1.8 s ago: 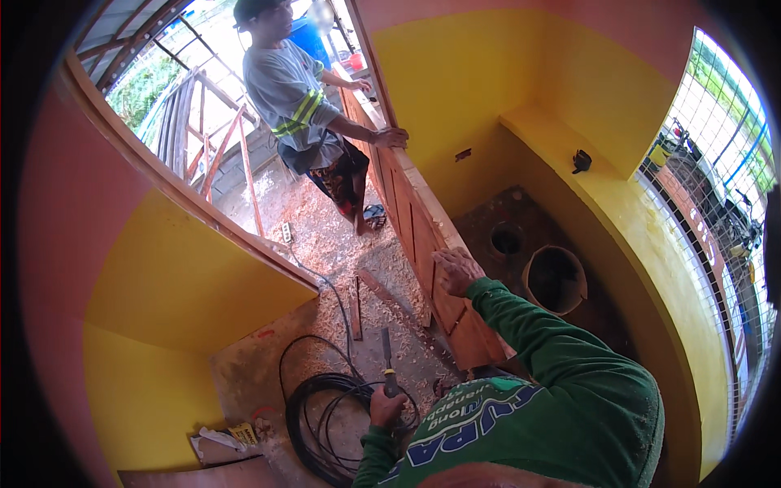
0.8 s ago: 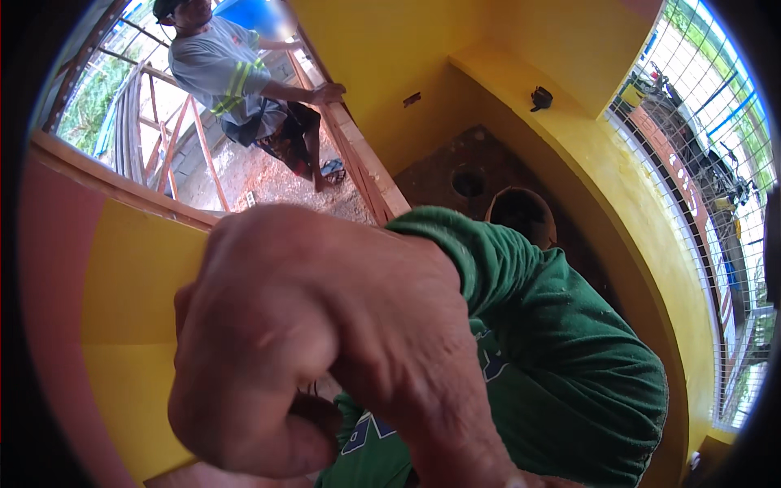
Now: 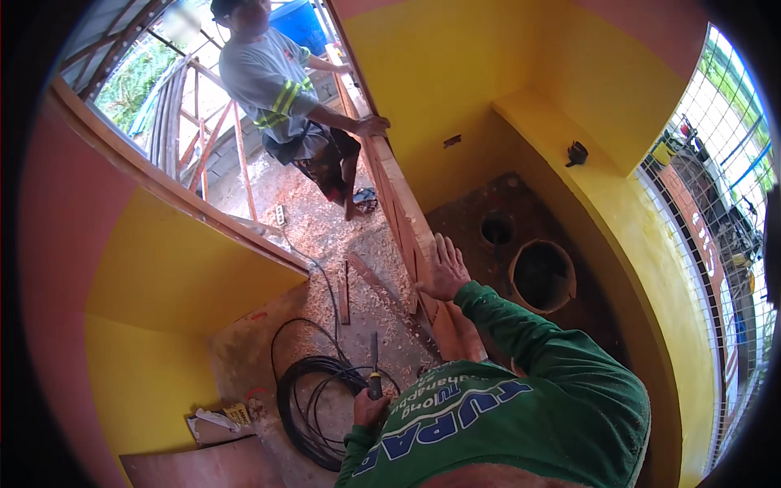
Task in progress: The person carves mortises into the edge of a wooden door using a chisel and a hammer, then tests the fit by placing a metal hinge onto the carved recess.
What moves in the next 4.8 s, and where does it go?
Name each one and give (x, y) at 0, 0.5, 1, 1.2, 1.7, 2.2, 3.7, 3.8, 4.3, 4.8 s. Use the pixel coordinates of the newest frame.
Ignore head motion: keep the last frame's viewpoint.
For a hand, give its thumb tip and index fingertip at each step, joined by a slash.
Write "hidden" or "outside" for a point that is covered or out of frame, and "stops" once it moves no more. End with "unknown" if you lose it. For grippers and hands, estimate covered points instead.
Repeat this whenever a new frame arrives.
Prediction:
chisel with black and yellow handle: (375, 372) (381, 360) (389, 350) (379, 344) (376, 361) (370, 386) (388, 369) (388, 365) (398, 366) (390, 380)
left hand: (389, 395)/(377, 392) (394, 383)/(385, 379) (396, 370)/(386, 368) (384, 364)/(372, 362) (382, 380)/(370, 377) (376, 402)/(367, 400) (390, 384)/(377, 385) (389, 381)/(377, 382) (399, 379)/(390, 382) (389, 385)/(385, 380)
right hand: (415, 282)/(429, 237) (415, 263)/(418, 226) (692, 299)/(670, 264) (728, 405)/(720, 414) (714, 401)/(671, 388) (740, 283)/(695, 358) (488, 272)/(487, 273) (492, 278)/(494, 280) (650, 282)/(680, 273) (702, 392)/(698, 405)

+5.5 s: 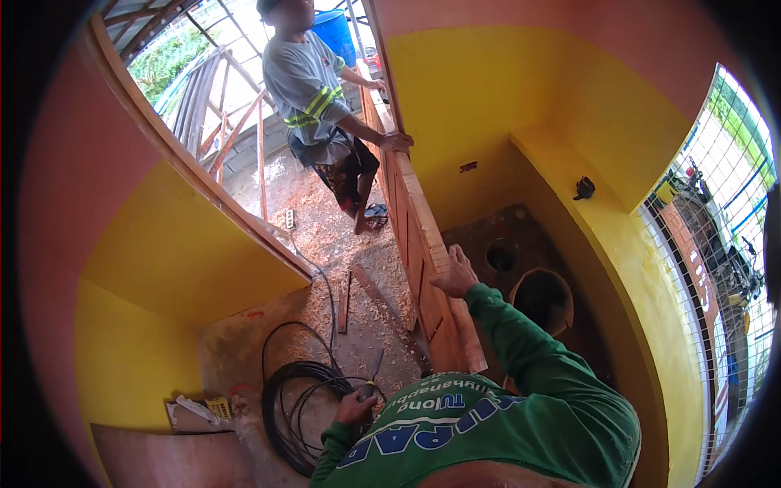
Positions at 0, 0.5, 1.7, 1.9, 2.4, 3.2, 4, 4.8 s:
chisel with black and yellow handle: (370, 383) (375, 385) (384, 352) (386, 329) (431, 311) (436, 299) (438, 289) (436, 280)
wooden panel door: (417, 232) (412, 224) (424, 234) (443, 239) stops
left hand: (378, 396)/(367, 399) (381, 398)/(374, 404) (390, 374)/(386, 372) (389, 350)/(387, 340) (419, 350)/(420, 356) (426, 342)/(428, 346) (434, 329)/(439, 332) (435, 329)/(437, 330)
right hand: (432, 277)/(456, 243) (419, 267)/(429, 228) (423, 311)/(423, 277) (406, 322)/(407, 310) (399, 339)/(414, 336) (403, 331)/(421, 331) (409, 319)/(426, 319) (411, 315)/(431, 311)

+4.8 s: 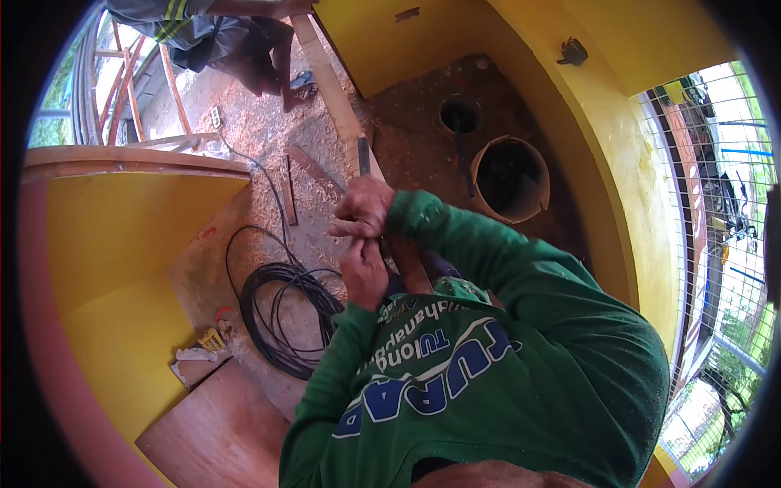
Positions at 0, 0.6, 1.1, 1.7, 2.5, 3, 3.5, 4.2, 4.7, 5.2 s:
chisel with black and yellow handle: (365, 173) (301, 232) (332, 254) (327, 237) (302, 231) (282, 207) (273, 165) (331, 111) (380, 152) (380, 167)
wooden panel door: (345, 122) (345, 122) (345, 122) (333, 121) (312, 117) (324, 106) (324, 83) (321, 58) stops
left hand: (372, 235)/(378, 232) (313, 259)/(303, 239) (340, 277)/(329, 259) (336, 264)/(328, 245) (304, 259)/(303, 246) (285, 231)/(284, 229) (262, 183)/(269, 172) (304, 104)/(329, 104) (342, 121)/(350, 128) (337, 128)/(340, 132)
right hand: (337, 229)/(362, 215) (369, 133)/(375, 122) (374, 155)/(376, 117) (371, 193)/(374, 141) (412, 173)/(432, 127) (415, 174)/(455, 140) (406, 182)/(451, 162) (326, 150)/(348, 146) (358, 105)/(360, 115) (363, 107)/(358, 126)

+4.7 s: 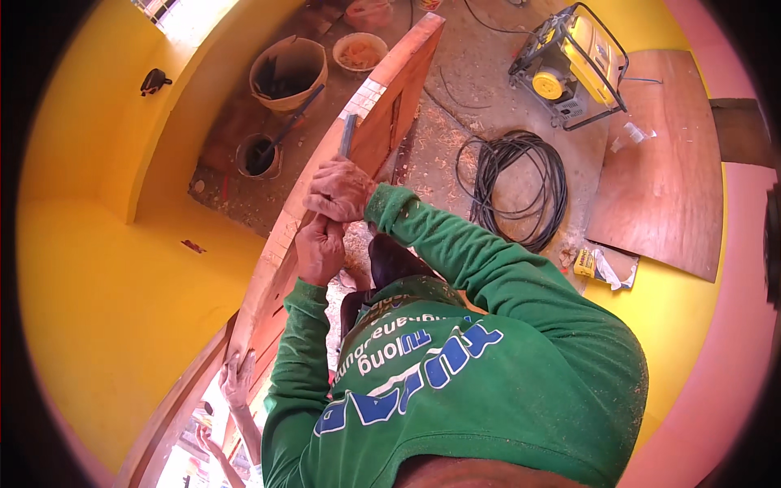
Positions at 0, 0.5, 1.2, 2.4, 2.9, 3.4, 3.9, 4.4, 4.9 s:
chisel with black and yellow handle: (344, 152) (358, 141) (353, 113) (346, 116) (345, 124) (350, 124) (352, 129) (355, 132) (347, 128)
left hand: (335, 213)/(336, 205) (345, 207)/(347, 205) (334, 186)/(339, 182) (304, 173)/(310, 176) (300, 183)/(305, 184) (311, 186)/(312, 189) (316, 177)/(321, 175) (315, 185)/(320, 181) (309, 180)/(311, 180)
right hand: (312, 199)/(319, 195) (312, 189)/(331, 188) (300, 160)/(321, 160) (284, 137)/(303, 150) (280, 142)/(301, 156) (286, 147)/(312, 157) (293, 140)/(321, 152) (291, 151)/(319, 160) (281, 144)/(306, 154)

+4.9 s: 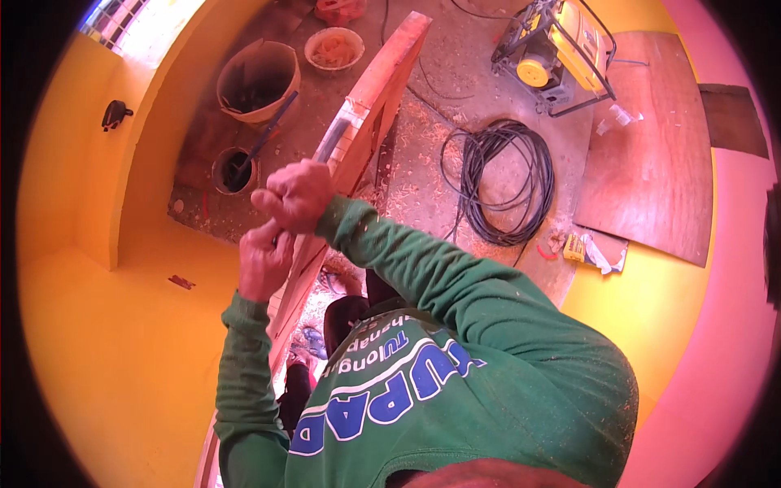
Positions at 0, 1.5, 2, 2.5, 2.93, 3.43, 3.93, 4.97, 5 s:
chisel with black and yellow handle: (322, 155) (266, 267) (233, 295) (283, 326) (286, 295) (298, 178) (396, 172) (408, 198) (405, 192)
brass door hinge: hidden hidden hidden hidden hidden (136, 396) (136, 396) (350, 192) (359, 177)
wooden panel door: (303, 266) (303, 266) (303, 266) (271, 314) (271, 280) stops
left hand: (288, 219)/(290, 217) (279, 298)/(280, 288) (270, 322)/(259, 312) (310, 343)/(292, 337) (288, 327)/(278, 316) (157, 407)/(158, 411) (141, 398)/(146, 398) (357, 219)/(362, 210) (367, 208)/(372, 201)
right hand: (253, 186)/(281, 189) (352, 134)/(360, 97) (298, 210)/(294, 197) (351, 112)/(352, 111) (268, 289)/(262, 297) (270, 160)/(278, 178) (380, 139)/(379, 160) (402, 196)/(389, 191) (401, 194)/(390, 186)

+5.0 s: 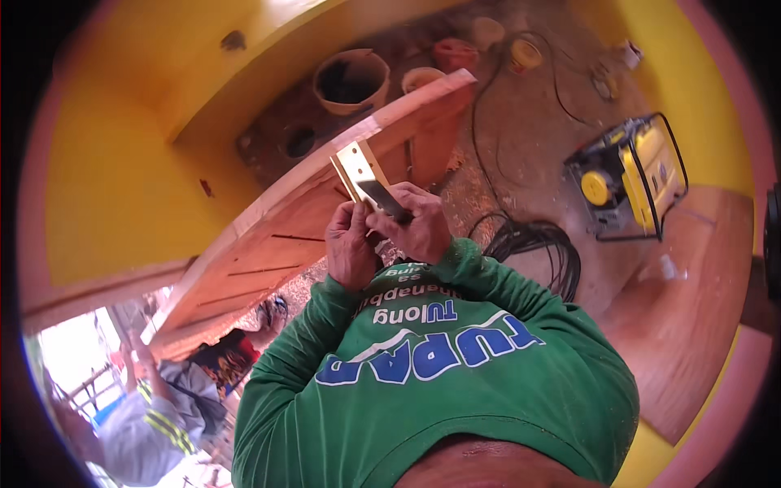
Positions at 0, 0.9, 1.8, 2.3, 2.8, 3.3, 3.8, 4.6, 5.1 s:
chisel with black and yellow handle: (390, 205) (409, 154) (406, 156) (407, 162) (417, 163) (429, 162) (426, 163) (422, 163) (491, 210)
brass door hinge: (360, 171) (378, 135) (377, 145) (385, 147) (394, 150) (404, 146) (402, 147) (402, 146) (481, 185)
wooden panel door: (281, 226) (281, 226) (281, 226) (281, 226) (281, 226) (281, 226) (281, 226) (281, 226) (308, 235)
left hand: (357, 200)/(367, 201) (372, 130)/(365, 128) (370, 136)/(366, 136) (370, 144)/(367, 144) (379, 146)/(375, 144) (392, 143)/(382, 144) (382, 142)/(378, 142) (359, 131)/(354, 140) (369, 180)/(362, 143)
right hand: (386, 203)/(384, 195) (387, 133)/(400, 142) (396, 138)/(401, 153) (387, 144)/(402, 150) (395, 146)/(410, 153) (407, 142)/(417, 147) (405, 142)/(416, 147) (407, 140)/(414, 145) (489, 178)/(486, 184)

